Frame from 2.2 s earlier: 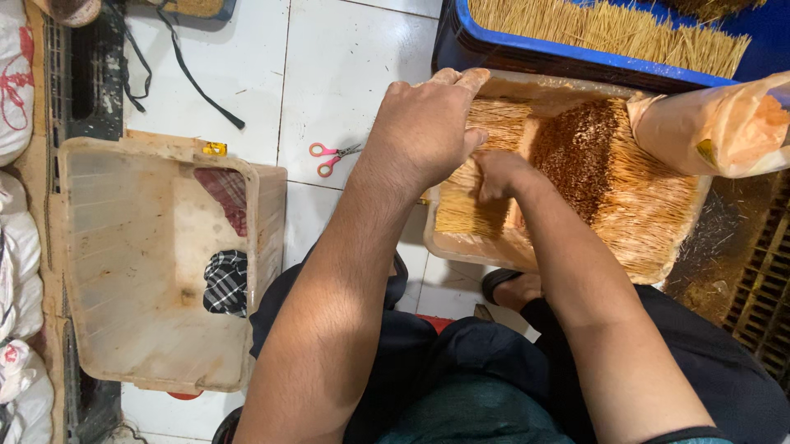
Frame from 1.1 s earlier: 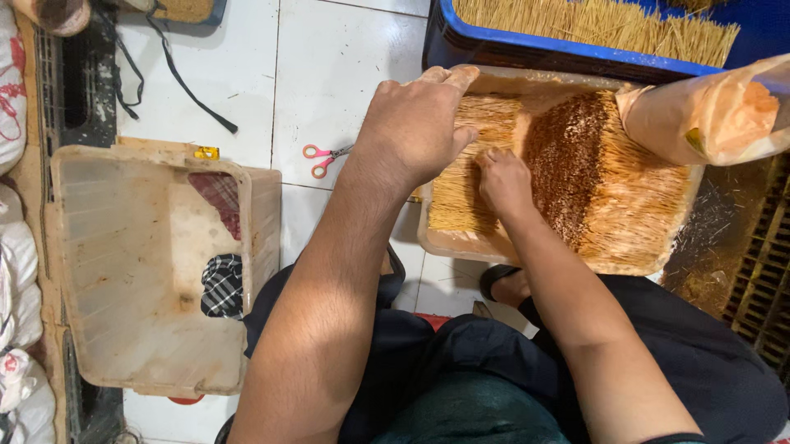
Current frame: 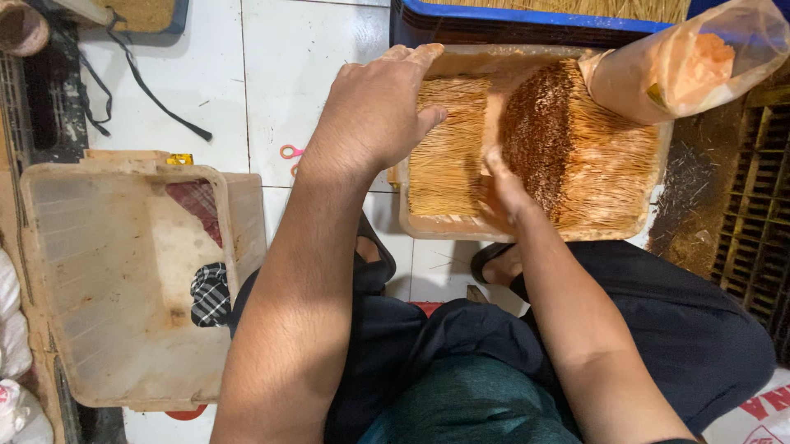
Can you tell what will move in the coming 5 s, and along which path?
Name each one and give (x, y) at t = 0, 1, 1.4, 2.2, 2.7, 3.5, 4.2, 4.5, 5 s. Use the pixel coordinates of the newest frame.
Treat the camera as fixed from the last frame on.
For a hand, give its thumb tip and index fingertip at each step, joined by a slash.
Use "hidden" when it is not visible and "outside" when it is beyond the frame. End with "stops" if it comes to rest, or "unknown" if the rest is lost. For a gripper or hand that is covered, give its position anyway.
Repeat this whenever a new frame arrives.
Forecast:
bunch of thin yellow sticks: (449, 148) (441, 148) (434, 148) (434, 151) (435, 144) (436, 147) (442, 143) (449, 137) (446, 132)
left hand: (441, 114)/(428, 48) (434, 116)/(419, 50) (432, 111)/(418, 47) (430, 118)/(409, 83) (431, 114)/(415, 53) (432, 113)/(414, 52) (433, 113)/(418, 48) stops
right hand: (499, 149)/(490, 160) (446, 127)/(447, 93) (447, 136)/(447, 114) (460, 151)/(434, 133) (443, 141)/(458, 79) (448, 159)/(453, 99) (453, 132)/(445, 117) (503, 91)/(493, 86) (502, 94)/(494, 121)

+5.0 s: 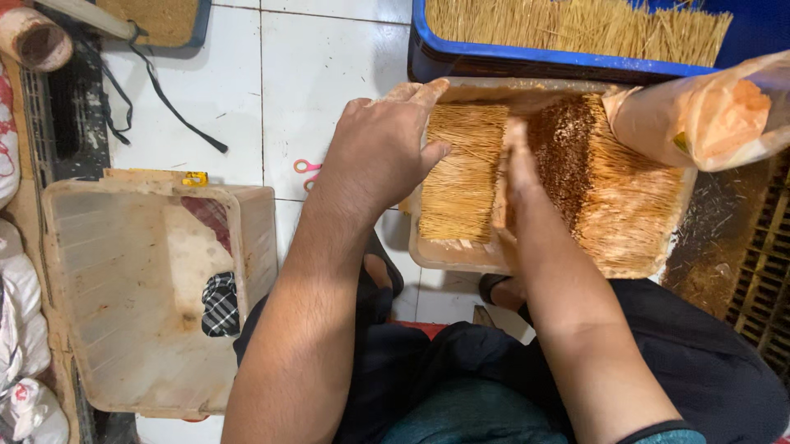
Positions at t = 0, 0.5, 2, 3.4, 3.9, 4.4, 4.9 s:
left hand: (450, 148)/(435, 81) (452, 151)/(441, 81) (455, 141)/(447, 71) (439, 153)/(432, 87) (445, 145)/(434, 75) (449, 162)/(446, 89) (454, 159)/(446, 87)
right hand: (522, 119)/(512, 141) (502, 165)/(504, 173) (491, 185)/(494, 194) (518, 95)/(512, 100) (516, 144)/(506, 150) (552, 144)/(555, 136) (661, 100)/(674, 87)

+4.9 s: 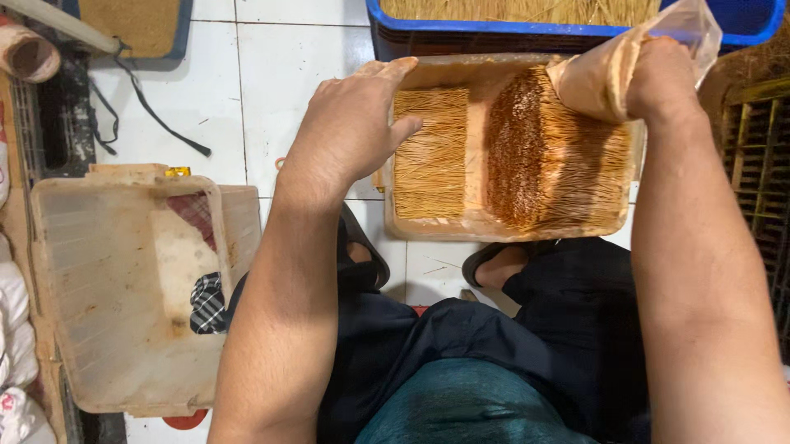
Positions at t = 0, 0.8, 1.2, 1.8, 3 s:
right hand: (617, 80)/(627, 68) (448, 160)/(450, 158) (474, 149)/(474, 145) (442, 186)/(444, 179) (644, 85)/(651, 67)

